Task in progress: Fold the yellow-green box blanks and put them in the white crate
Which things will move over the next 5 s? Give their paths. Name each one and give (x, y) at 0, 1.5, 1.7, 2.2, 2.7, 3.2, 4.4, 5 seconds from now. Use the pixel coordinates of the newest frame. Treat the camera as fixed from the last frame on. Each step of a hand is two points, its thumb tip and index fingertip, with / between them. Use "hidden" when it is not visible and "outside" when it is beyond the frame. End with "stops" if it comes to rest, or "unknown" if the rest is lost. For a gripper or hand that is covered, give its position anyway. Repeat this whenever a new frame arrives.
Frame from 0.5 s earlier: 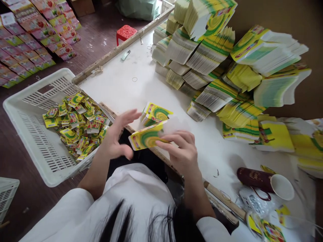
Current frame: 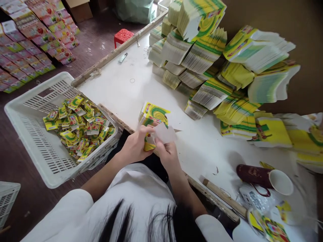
yellow-green box blank: hidden (157, 112) (154, 115) (138, 129) (141, 129) (148, 143) (150, 134) (121, 122)
left hand: (151, 147)/(155, 131) (126, 127)/(121, 118) (147, 137)/(144, 127) (131, 135)/(149, 124) (143, 136)/(140, 126) (132, 151)/(144, 118) (148, 142)/(148, 128) (125, 131)/(120, 116)
right hand: (156, 136)/(153, 122) (166, 123)/(167, 114) (159, 130)/(165, 119) (142, 146)/(147, 132) (145, 142)/(147, 135) (160, 146)/(153, 146) (153, 144)/(150, 130) (159, 129)/(164, 114)

